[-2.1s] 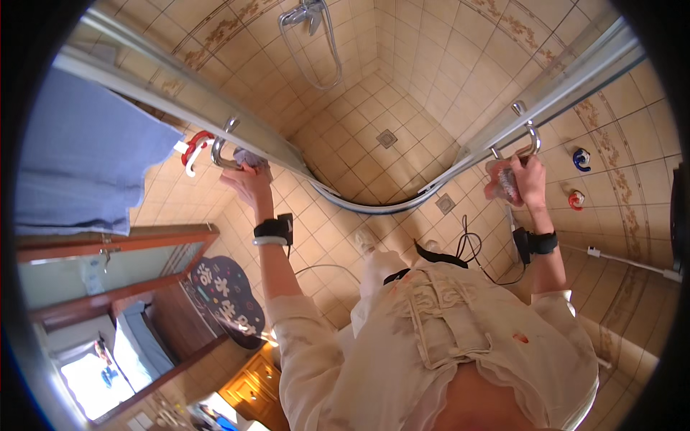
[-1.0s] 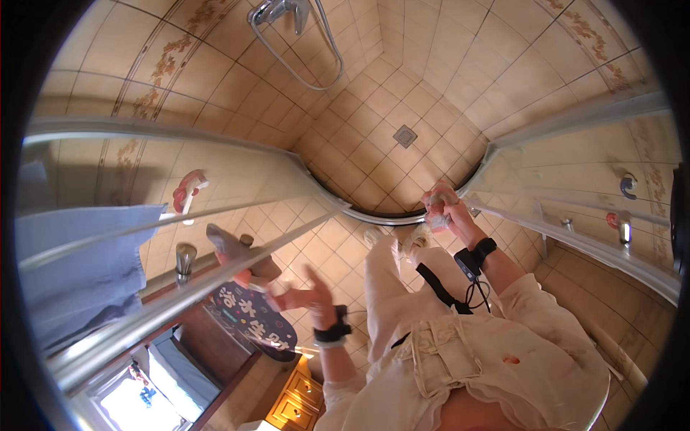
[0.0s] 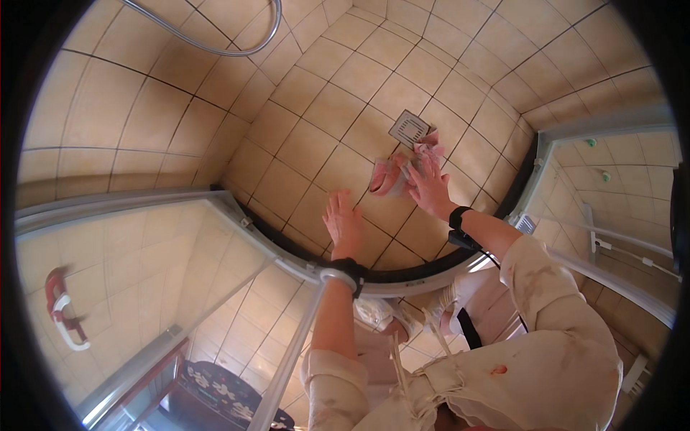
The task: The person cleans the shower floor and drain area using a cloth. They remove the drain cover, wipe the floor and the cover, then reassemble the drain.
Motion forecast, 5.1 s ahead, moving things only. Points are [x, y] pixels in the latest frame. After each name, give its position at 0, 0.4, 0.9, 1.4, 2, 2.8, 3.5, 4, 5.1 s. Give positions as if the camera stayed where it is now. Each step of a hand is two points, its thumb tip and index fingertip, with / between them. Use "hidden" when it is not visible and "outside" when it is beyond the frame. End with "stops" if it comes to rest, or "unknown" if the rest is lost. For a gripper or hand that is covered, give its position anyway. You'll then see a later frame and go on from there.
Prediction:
pink and grey cloth: [401, 170] [395, 190] [346, 136] [423, 56] [286, 110] [265, 186] [304, 134] [522, 134] [419, 186]
left hand: [357, 210]/[348, 192] [369, 203]/[331, 187] [376, 210]/[331, 189] [381, 211]/[337, 190] [382, 213]/[340, 194] [388, 212]/[357, 193] [379, 212]/[337, 187] [373, 215]/[334, 189] [359, 191]/[337, 169]
right hand: [414, 192]/[413, 165] [407, 193]/[397, 177] [354, 148]/[348, 133] [399, 64]/[415, 48] [295, 113]/[292, 113] [277, 181]/[270, 180] [320, 135]/[314, 133] [508, 142]/[519, 142] [419, 195]/[413, 186]

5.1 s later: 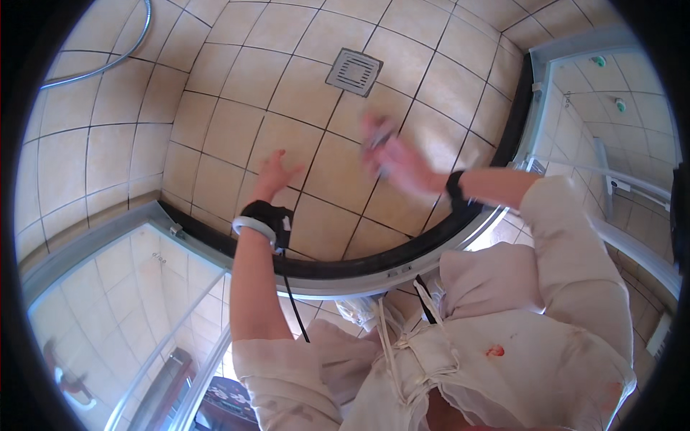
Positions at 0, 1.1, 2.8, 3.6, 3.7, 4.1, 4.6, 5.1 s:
pink and grey cloth: [376, 143] [314, 246] [321, 240] stops
left hand: [304, 168]/[276, 148] [314, 191]/[301, 168] [315, 212]/[318, 192] [312, 208]/[313, 190] [312, 207]/[313, 191] [316, 208]/[308, 193] [313, 210]/[309, 193] [311, 203]/[307, 186]
right hand: [378, 156]/[368, 145] [303, 247]/[295, 234] [365, 70]/[365, 64] [360, 68]/[364, 62] [360, 70]/[365, 67] [359, 66]/[363, 61] [352, 70]/[356, 64] [348, 79]/[346, 70]

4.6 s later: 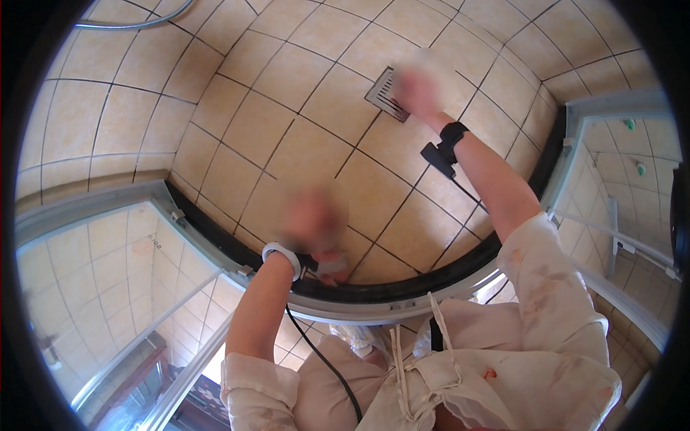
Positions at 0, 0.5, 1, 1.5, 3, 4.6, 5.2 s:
pink and grey cloth: [330, 260] [331, 260] [333, 260] [333, 258] [332, 255] [330, 245] [331, 244]
left hand: [327, 225]/[326, 206] [326, 217]/[326, 199] [325, 219]/[324, 207] [330, 211]/[327, 194] [331, 218]/[325, 199] [322, 221]/[323, 215] [323, 221]/[325, 214]
right hand: [395, 90]/[400, 84] [390, 98]/[390, 89] [392, 99]/[380, 87] [406, 102]/[406, 85] [399, 101]/[410, 82] [396, 100]/[399, 82] [396, 97]/[401, 82]

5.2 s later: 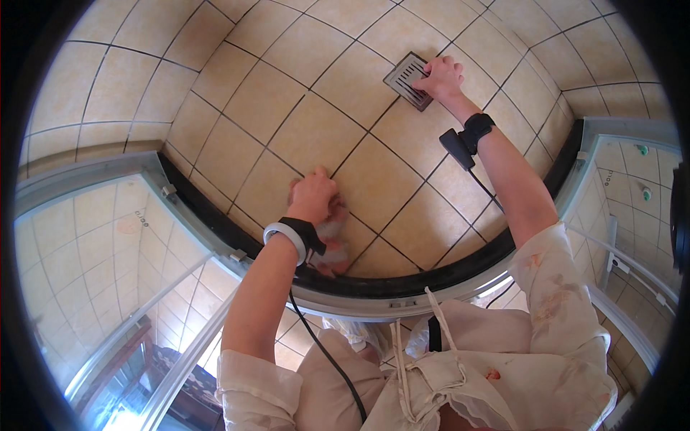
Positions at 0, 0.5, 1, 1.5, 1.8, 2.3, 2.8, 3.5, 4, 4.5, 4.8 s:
square slotted drain cover: [412, 80] [411, 80] [412, 80] [367, 91] [339, 143] [334, 151] stops
round perforated metal strainer: hidden hidden hidden [415, 82] [415, 82] [415, 82] [415, 82] [415, 82] [415, 82] [408, 83] [406, 102]
left hand: [324, 207]/[327, 200] [326, 203]/[327, 195] [326, 202]/[328, 195] [334, 206]/[330, 184] [338, 198]/[331, 178] [326, 207]/[329, 202] [331, 211]/[327, 195] [331, 200]/[332, 192] stops
right hand: [414, 85]/[422, 70] [415, 83]/[422, 68] [420, 79]/[424, 69] [375, 88]/[376, 79] [344, 140]/[343, 131] [414, 96]/[413, 83] [419, 93]/[422, 81] [422, 84]/[426, 65] [451, 64]/[452, 63] [424, 85]/[419, 74] [423, 86]/[424, 82]

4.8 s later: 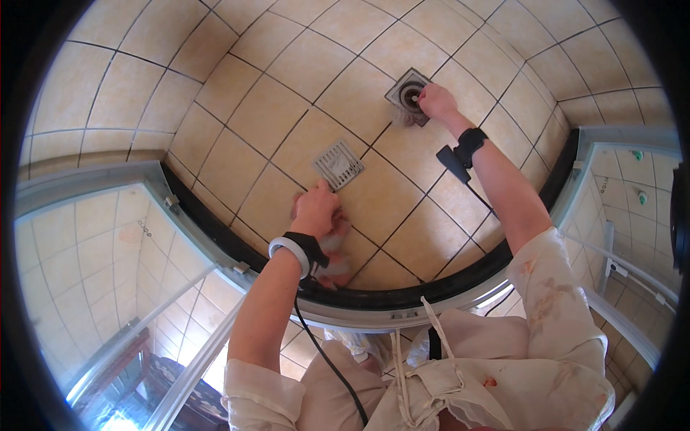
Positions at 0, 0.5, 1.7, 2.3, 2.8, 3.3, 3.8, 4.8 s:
pink and grey cloth: [334, 244] [332, 262] [345, 277] stops
round perforated metal strainer: [404, 116] [380, 138] [408, 158] [433, 173] [433, 166] [363, 164] [394, 161] hidden
left hand: [330, 218]/[330, 211] [326, 211]/[324, 196] [404, 157]/[411, 154] [431, 172]/[437, 144] [422, 158]/[433, 124] [367, 159]/[373, 140] [392, 160]/[406, 138] [567, 243]/[565, 219]
right hand: [421, 101]/[421, 97] [407, 140]/[410, 139] [433, 137]/[421, 134] [465, 128]/[455, 123] [472, 146]/[461, 141] [450, 215]/[445, 208] [555, 332]/[553, 332] [574, 412]/[573, 412]

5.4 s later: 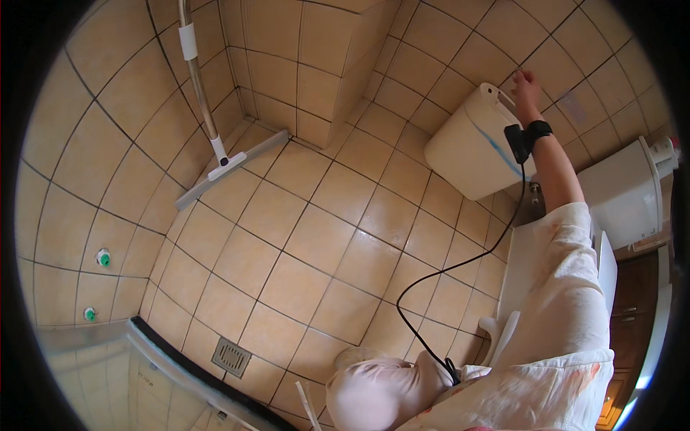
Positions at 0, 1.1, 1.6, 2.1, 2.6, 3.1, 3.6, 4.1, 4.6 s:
right hand: [515, 71]/[512, 73] [526, 114]/[533, 116] [298, 388]/[293, 388] outside outside outside outside outside outside

